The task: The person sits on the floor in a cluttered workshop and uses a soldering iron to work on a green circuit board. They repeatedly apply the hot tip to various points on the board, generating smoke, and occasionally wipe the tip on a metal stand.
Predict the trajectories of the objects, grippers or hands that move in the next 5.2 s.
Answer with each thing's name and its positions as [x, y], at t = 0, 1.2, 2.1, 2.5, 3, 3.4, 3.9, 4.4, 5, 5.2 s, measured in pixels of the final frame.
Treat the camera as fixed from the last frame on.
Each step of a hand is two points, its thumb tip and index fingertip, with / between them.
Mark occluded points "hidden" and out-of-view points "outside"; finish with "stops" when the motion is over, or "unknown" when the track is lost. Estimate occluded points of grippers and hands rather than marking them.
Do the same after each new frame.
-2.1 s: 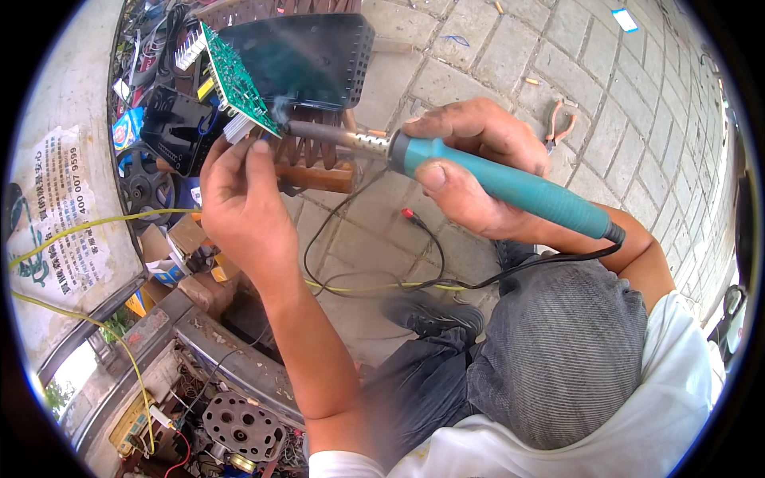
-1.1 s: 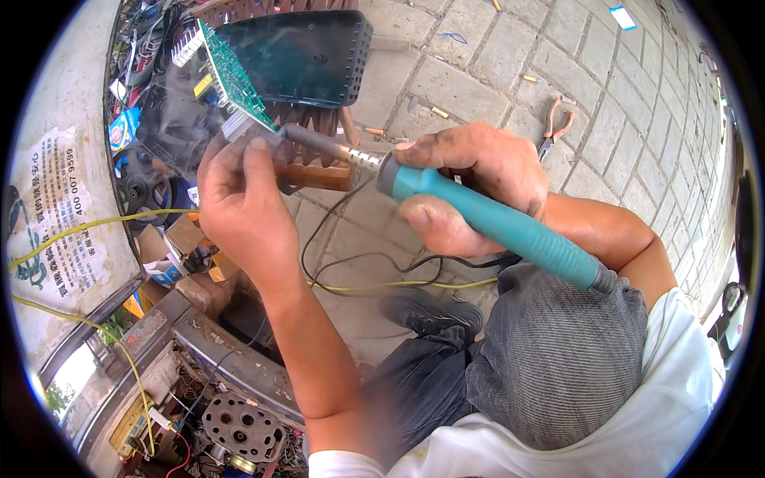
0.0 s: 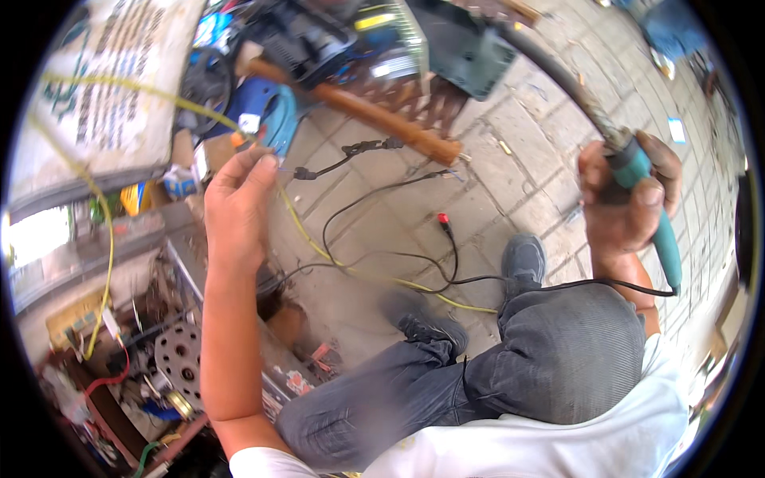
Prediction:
teal soldering iron: [629, 165] [673, 217] [602, 182] [601, 183] [597, 182] [592, 176] [573, 180] [564, 178] [560, 169] [561, 165]
green circuit board: [400, 42] [400, 42] [400, 42] [400, 42] [400, 42] [424, 47] [415, 31] [404, 29] stops
black cable with red plug and blue wire end: [326, 233] [332, 218] [388, 260] [390, 263] [391, 260] [368, 252] [382, 225] stops
left hand: [269, 162]/[270, 152] [451, 178]/[439, 167] [396, 102]/[393, 93] [400, 93]/[400, 81] [403, 95]/[402, 82] [406, 89]/[413, 88] [393, 86]/[401, 92] [393, 86]/[401, 85] stops
right hand: [654, 194]/[638, 127] [683, 245]/[682, 193] [614, 213]/[613, 158] [616, 213]/[612, 157] [613, 211]/[608, 159] [602, 195]/[598, 151] [555, 180]/[560, 150] [538, 179]/[537, 140] [536, 172]/[534, 134] [539, 168]/[534, 130]

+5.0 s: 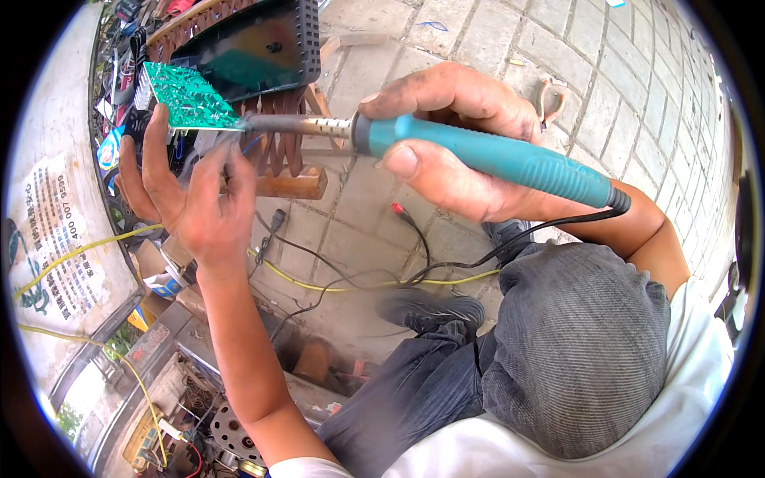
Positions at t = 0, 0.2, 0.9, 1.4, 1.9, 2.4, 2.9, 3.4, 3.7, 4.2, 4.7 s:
teal soldering iron: [433, 141] [430, 135] [421, 128] [421, 121] [426, 117] [397, 68] [412, 58] [393, 84] [394, 81] [400, 92] [432, 82]
right hand: [395, 168]/[372, 117] [395, 161]/[370, 111] [400, 154]/[374, 108] [404, 160]/[375, 108] [397, 146]/[376, 97] [400, 13]/[384, 53] [409, 15]/[397, 58] [389, 47]/[375, 58] [389, 91]/[373, 65] [395, 107]/[374, 76] [439, 78]/[412, 49]

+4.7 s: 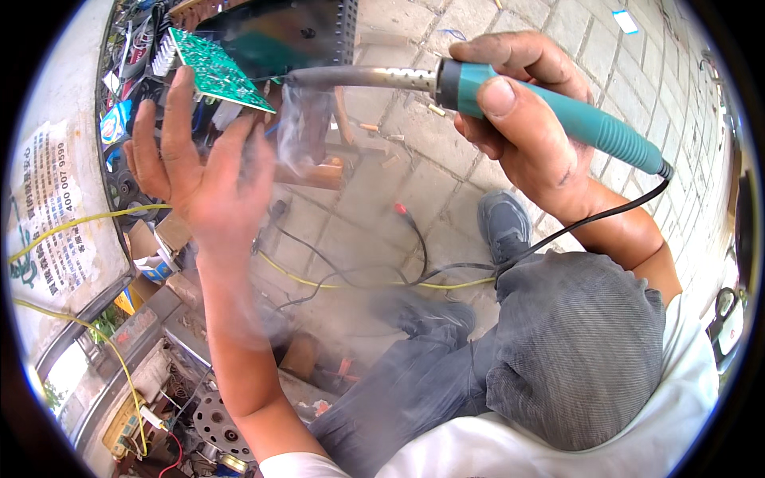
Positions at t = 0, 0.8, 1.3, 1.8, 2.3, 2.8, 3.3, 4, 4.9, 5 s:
teal soldering iron: [472, 88] [516, 69] [525, 84] [468, 114] [501, 120] [542, 93] [565, 95] [550, 75] [496, 84] [500, 64]
black cable with red plug and blue wire end: [313, 251] [233, 204] [233, 204] [233, 204] [233, 204] [233, 204] [233, 204] [290, 295] [323, 254] [320, 254]
left hand: [255, 129]/[255, 120] [208, 250]/[273, 86] [279, 301]/[325, 101] [279, 329]/[301, 105] [377, 415]/[310, 106] [248, 307]/[329, 105] [296, 234]/[278, 196] [282, 148]/[253, 131] [247, 147]/[234, 143] [242, 138]/[230, 132]
right hand: [484, 87]/[453, 55] [393, 178]/outside [431, 70]/[401, 9] [408, 175]/[389, 77] [424, 151]/[406, 37] [457, 92]/[456, 6] [534, 175]/[526, 61] [677, 218]/outside [662, 132]/[466, 35] [638, 92]/[485, 24]

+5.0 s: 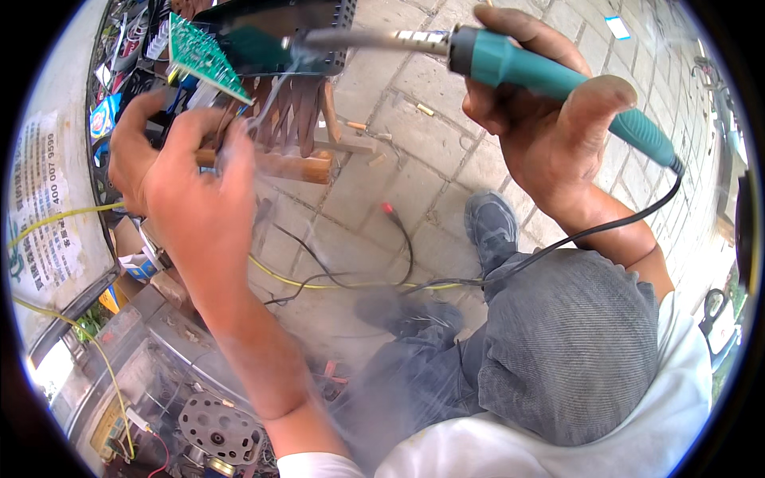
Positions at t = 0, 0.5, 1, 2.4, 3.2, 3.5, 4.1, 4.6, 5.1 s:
teal soldering iron: [490, 59] [516, 57] [508, 65] [468, 74] [468, 72] [466, 73] [482, 78] [487, 91] [487, 101]
green circuit board: [203, 60] [279, 40] [265, 44] [270, 55] [262, 65] [263, 65] [221, 66] stops
black cable with red plug and blue wire end: [305, 249] [247, 312] [259, 302] [279, 294] [292, 295] [291, 293] [305, 274] [319, 266] [311, 268]
left hand: [228, 131]/[217, 123] [252, 107]/[240, 102] [235, 120]/[229, 112] [248, 112]/[242, 102] [253, 106]/[238, 97] [255, 108]/[239, 103] [258, 141]/[237, 125] [260, 141]/[256, 126] [258, 146]/[245, 133]
right hand: [629, 87]/[477, 20] [647, 77]/[499, 8] [613, 64]/[487, 22] [555, 71]/[443, 33] [560, 61]/[444, 29] [561, 63]/[444, 30] [549, 44]/[455, 39] [534, 79]/[461, 56] [538, 104]/[474, 65]

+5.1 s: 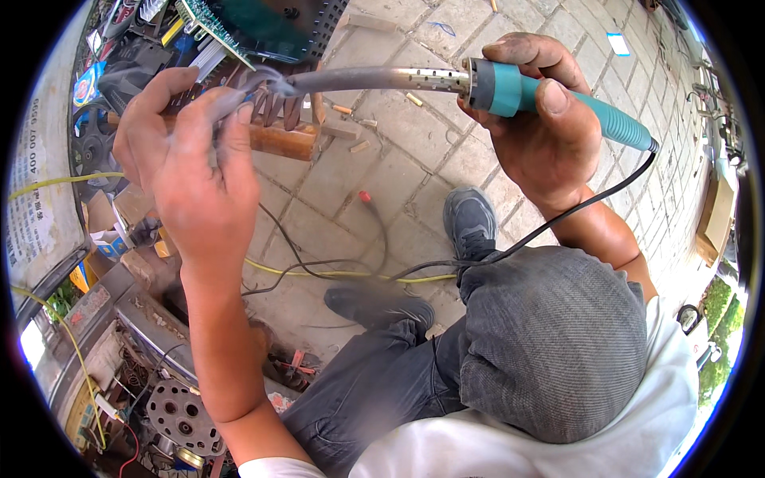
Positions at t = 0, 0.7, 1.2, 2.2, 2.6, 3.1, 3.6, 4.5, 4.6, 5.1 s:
teal soldering iron: [496, 88] [491, 90] [495, 93] [481, 150] [468, 160] [455, 158] [454, 155] [486, 126] [490, 112] [491, 102]
black cable with red plug and blue wire end: [293, 249] [295, 249] [294, 251] [272, 259] [274, 259] [280, 262] [283, 265] [283, 260] stops
left hand: [243, 113]/[231, 97] [242, 110]/[240, 97] [244, 114]/[236, 101] [242, 122]/[238, 93] [248, 114]/[251, 84] [248, 111]/[248, 83] [250, 105]/[246, 87] [250, 105]/[244, 87] [247, 106]/[241, 87] [244, 107]/[237, 91]
right hand: [551, 97]/[484, 52] [551, 103]/[480, 53] [549, 106]/[483, 53] [510, 177]/[502, 135] [484, 171]/[466, 167] [463, 169]/[465, 167] [479, 183]/[468, 146] [502, 153]/[493, 92] [510, 143]/[495, 79] [530, 128]/[499, 74]

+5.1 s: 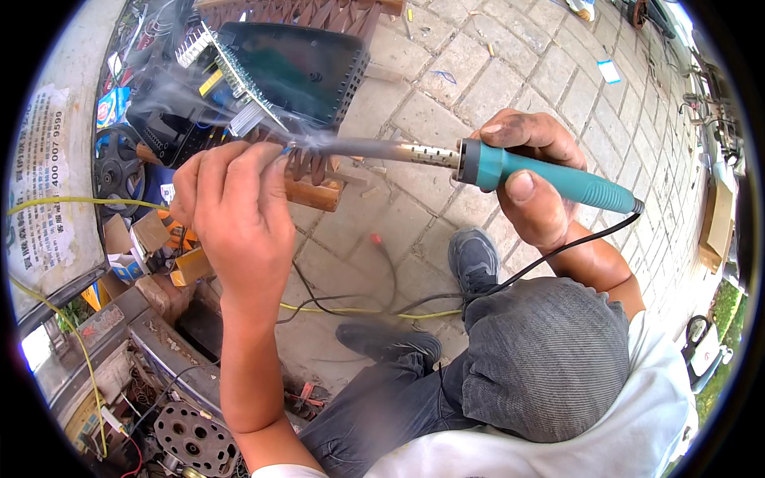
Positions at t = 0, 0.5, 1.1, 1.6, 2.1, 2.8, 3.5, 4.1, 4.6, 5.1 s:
teal soldering iron: [482, 165] [484, 167] [481, 165] [507, 120] [500, 32] [323, 68] [332, 44] [324, 40] [351, 42] [359, 45]
green circuit board: [238, 78] [238, 78] [238, 78] [238, 78] [238, 78] [236, 69] [246, 60] [241, 63] [250, 56] [262, 51]
black cable with red plug and blue wire end: [311, 292] [310, 290] [309, 289] [295, 288] [295, 288] [248, 285] [244, 285] [241, 288] [315, 340] [274, 318]
left hand: [278, 162]/[273, 148] [278, 161]/[273, 149] [277, 159]/[273, 147] [261, 203]/[244, 195] [329, 217]/[311, 199] [280, 148]/[293, 142] [317, 144]/[328, 127] [289, 126]/[304, 112] [295, 140]/[280, 118] [269, 129]/[262, 116]
right hand: [513, 184]/[489, 139] [509, 185]/[486, 142] [505, 185]/[482, 140] [546, 149]/[513, 93] [491, 68]/outside [288, 105]/[263, 51] [279, 65]/[266, 8] [276, 61]/outside [284, 48]/outside [289, 60]/outside

